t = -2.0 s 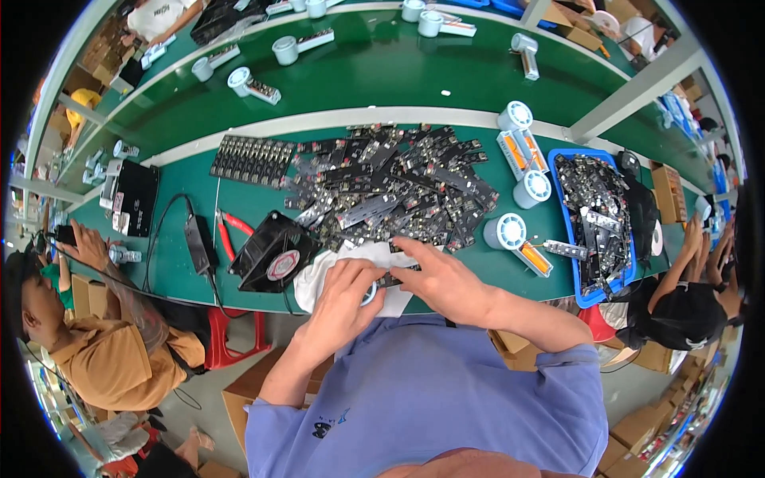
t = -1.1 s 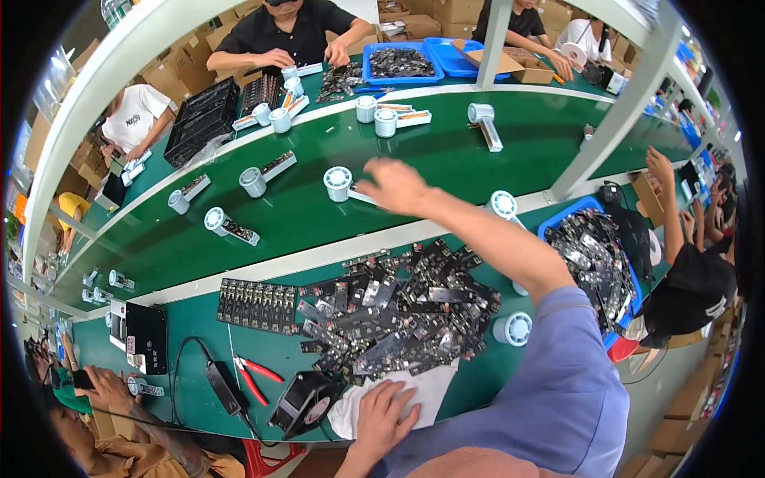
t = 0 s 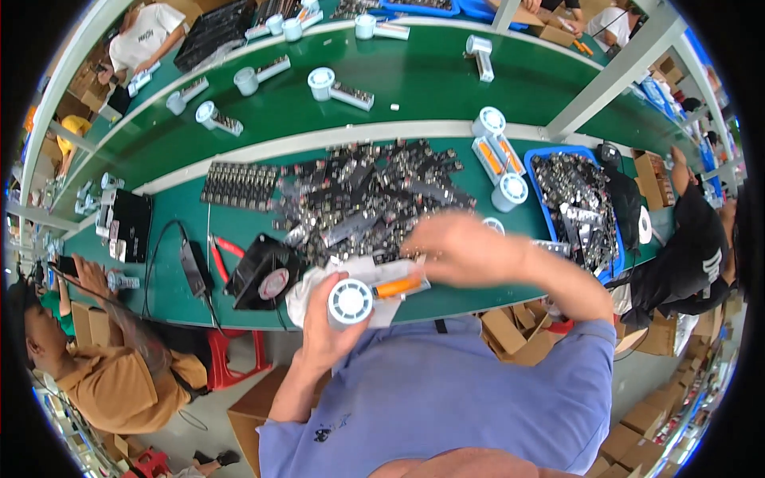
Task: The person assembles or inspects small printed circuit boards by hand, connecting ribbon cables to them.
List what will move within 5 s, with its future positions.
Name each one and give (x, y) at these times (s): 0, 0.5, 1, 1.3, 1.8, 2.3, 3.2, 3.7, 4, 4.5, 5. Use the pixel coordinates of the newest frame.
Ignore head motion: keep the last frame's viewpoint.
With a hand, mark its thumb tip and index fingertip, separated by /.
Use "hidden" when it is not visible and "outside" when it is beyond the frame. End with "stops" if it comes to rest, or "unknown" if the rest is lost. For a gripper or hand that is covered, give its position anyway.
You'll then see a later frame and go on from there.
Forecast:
narrow black circuit board: hidden (422, 176) (425, 266) (416, 275) (403, 276) (409, 287) (401, 280) (404, 281) (405, 279) (398, 266) (401, 278)
left hand: (367, 312)/(334, 273) (378, 307)/(376, 293) (377, 293)/(372, 284) (376, 292)/(376, 287) (379, 301)/(382, 291) (377, 289)/(375, 284) (378, 284)/(377, 283) (381, 285)/(382, 279) (382, 285)/(381, 276) (380, 288)/(380, 279) (381, 288)/(377, 282)
right hand: (417, 275)/(413, 254) (420, 180)/(419, 169) (413, 252)/(405, 247) (403, 277)/(399, 268) (391, 283)/(387, 276) (393, 289)/(388, 276) (393, 287)/(387, 270) (395, 282)/(391, 270) (393, 280)/(390, 268) (394, 271)/(385, 265) (394, 285)/(387, 270)

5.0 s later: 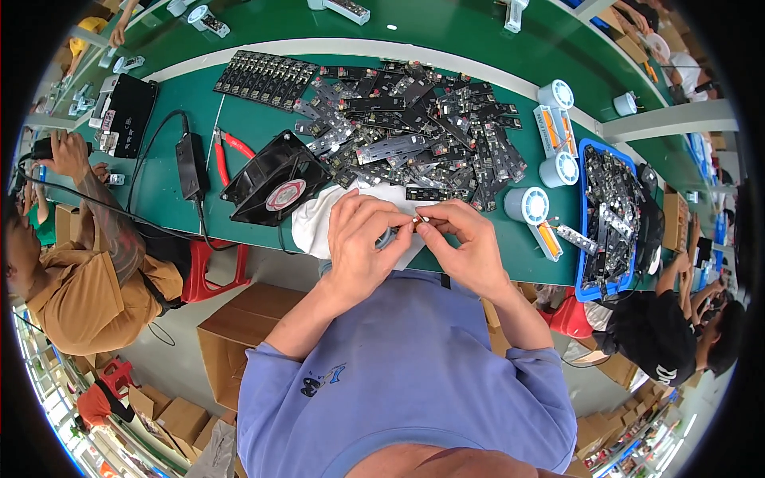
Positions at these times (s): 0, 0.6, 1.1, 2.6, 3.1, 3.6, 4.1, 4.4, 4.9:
light blue handheld fan body: (390, 234) (391, 238) hidden (383, 231) (383, 224) outside outside outside outside
light blue handheld fan body: (514, 12) (514, 12) (514, 12) (514, 12) (514, 12) (514, 12) (514, 12) outside (629, 81)
narrow black circuit board: (432, 222) (428, 223) hidden (401, 228) (401, 228) (397, 4) (402, 3) stops
left hand: (405, 227)/(404, 220) (405, 227)/(404, 221) (405, 226)/(404, 219) (388, 242)/(391, 213) (374, 256)/(375, 241) (367, 252)/(373, 243) (376, 251)/(379, 236) (373, 251)/(374, 237) (364, 216)/(352, 205)
right hand: (422, 228)/(418, 210) (423, 230)/(421, 210) (423, 228)/(417, 208) (416, 244)/(408, 219) (415, 244)/(402, 221) (395, 17)/(400, 17) (394, 9)/(413, 2) (443, 8)/(461, 8) (423, 75)/(422, 105)

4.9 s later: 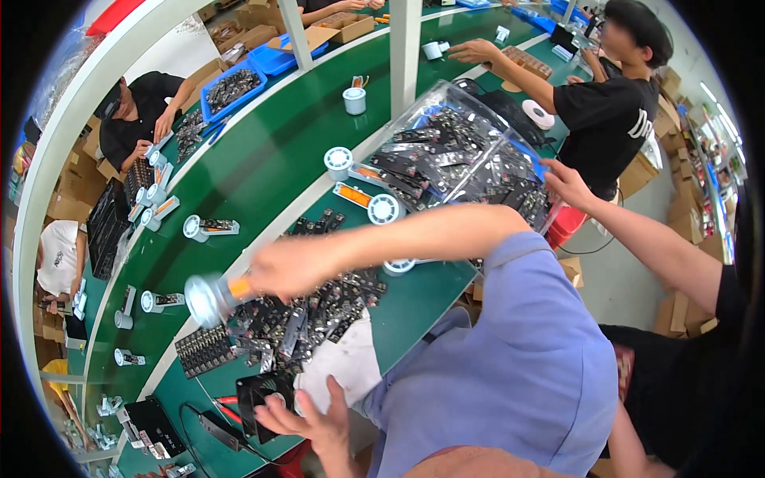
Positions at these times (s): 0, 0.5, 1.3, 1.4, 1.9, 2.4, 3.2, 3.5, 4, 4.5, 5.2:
light blue handheld fan body: (222, 295) (335, 375) (343, 381) (342, 381) (333, 380) (335, 379) (337, 376) (334, 372) (332, 366) (336, 366) (328, 367)
narrow black circuit board: hidden hidden hidden hidden hidden hidden hidden (350, 308) (353, 354) (360, 328) (348, 333)
left hand: (320, 380)/(294, 391) (334, 381)/(317, 364) (359, 388)/(336, 365) (360, 389)/(334, 366) (349, 388)/(329, 368) (351, 390)/(346, 388) (344, 390)/(340, 384) (350, 375)/(341, 368) (345, 374)/(334, 369) (359, 378)/(354, 366) (344, 366)/(338, 360)
right hand: (252, 290)/(275, 297) (361, 294)/(349, 283) (340, 172)/(343, 164) (343, 144)/(346, 136) (336, 167)/(339, 146) (323, 239)/(314, 227) (336, 219)/(324, 207) (336, 304)/(334, 309) (344, 374)/(336, 359) (350, 341)/(356, 337) (339, 332)/(327, 334)

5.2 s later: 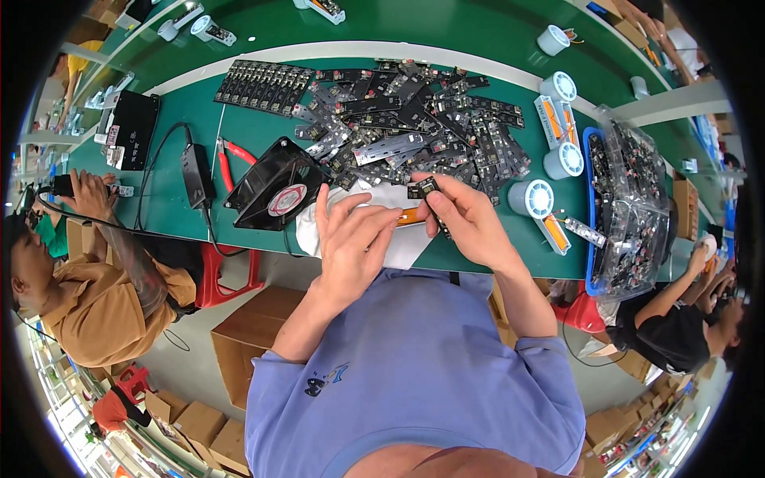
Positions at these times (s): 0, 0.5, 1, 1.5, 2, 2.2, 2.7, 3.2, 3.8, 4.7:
light blue handheld fan body: (400, 217) (397, 220) (384, 227) (365, 226) (402, 219) (394, 223) (395, 225) (397, 224) (397, 225) (375, 234)
narrow black circuit board: (435, 204) (431, 191) (429, 206) (408, 208) (431, 203) (423, 208) (423, 211) (432, 215) (431, 218) hidden
left hand: (390, 225)/(393, 214) (396, 222)/(395, 215) (389, 221)/(388, 217) (380, 217)/(379, 207) (399, 222)/(399, 217) (396, 222)/(394, 218) (398, 219)/(397, 215) (400, 218)/(397, 217) (397, 218)/(396, 218) (390, 222)/(391, 219)
right hand: (431, 195)/(413, 183) (429, 193)/(419, 183) (402, 215)/(402, 198) (395, 211)/(392, 197) (424, 209)/(416, 198) (418, 207)/(411, 201) (420, 213)/(409, 204) (421, 218)/(413, 202) (418, 220)/(411, 200) (403, 234)/(398, 212)

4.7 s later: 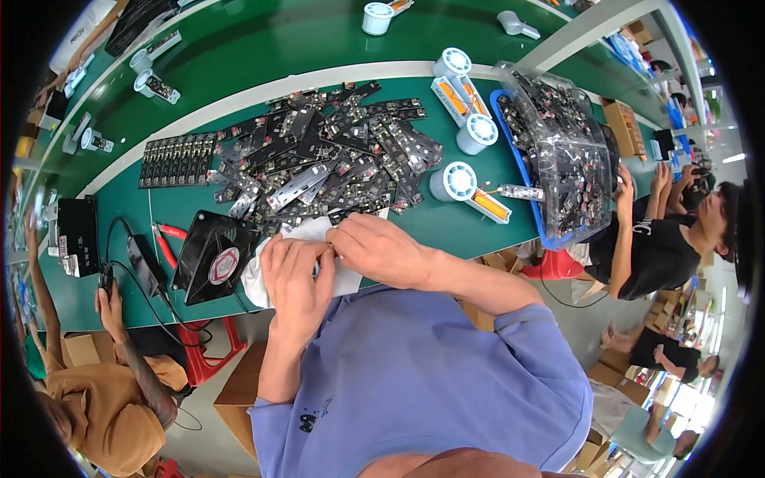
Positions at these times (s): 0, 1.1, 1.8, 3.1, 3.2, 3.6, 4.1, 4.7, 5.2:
light blue handheld fan body: (319, 265) (326, 256) hidden (313, 255) (313, 254) (315, 258) (337, 141) (415, 2) (384, 4)
light blue handheld fan body: (385, 14) (385, 14) (385, 14) (385, 14) (385, 14) (385, 14) (385, 14) (385, 14) (322, 15)
narrow black circuit board: hidden (355, 236) hidden (338, 244) (335, 245) (333, 249) (358, 149) (423, 10) (403, 11)
left hand: (330, 250)/(330, 247) (336, 245)/(333, 240) (342, 249)/(338, 239) (329, 262)/(318, 233) (328, 264)/(315, 227) (327, 266)/(318, 231) (337, 290)/(327, 279) (362, 271)/(356, 253) (362, 272)/(356, 251)
right hand: (347, 257)/(334, 239) (355, 243)/(347, 224) (363, 246)/(344, 225) (355, 256)/(344, 233) (353, 256)/(340, 235) (347, 262)/(332, 245) (373, 173)/(357, 145) (425, 22)/(429, 14) (341, 27)/(334, 17)

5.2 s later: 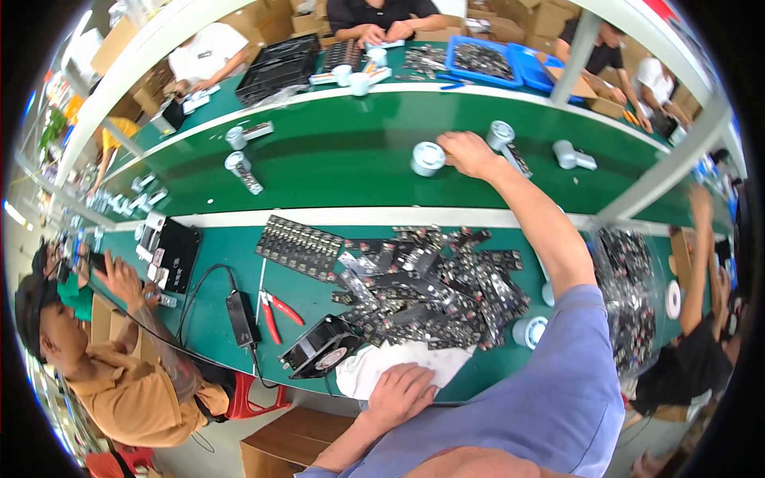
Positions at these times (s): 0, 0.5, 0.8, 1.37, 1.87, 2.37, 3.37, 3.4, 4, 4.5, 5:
light blue handheld fan body: (436, 157) (425, 381) (415, 378) (423, 377) (419, 379) (426, 378) (422, 381) (422, 382) (419, 383) (425, 380) (432, 378)
narrow black circuit board: hidden hidden hidden hidden (382, 280) (419, 310) (454, 370) (454, 370) (447, 375) (447, 368) (448, 366)
left hand: (432, 388)/(432, 372) (400, 388)/(395, 369) (401, 385)/(383, 371) (422, 391)/(433, 385) (423, 383)/(426, 379) (424, 379)/(426, 373) (425, 371)/(424, 367) (425, 371)/(423, 367) (424, 369)/(424, 369) (428, 370)/(429, 361) (427, 368)/(429, 361)
right hand: (448, 162)/(443, 150) (426, 393)/(427, 371) (434, 376)/(430, 369) (451, 310)/(448, 297) (396, 286)/(388, 270) (448, 316)/(439, 299) (444, 371)/(441, 356) (443, 371)/(440, 357) (438, 373)/(435, 360) (438, 368)/(438, 355) (439, 366)/(441, 355)

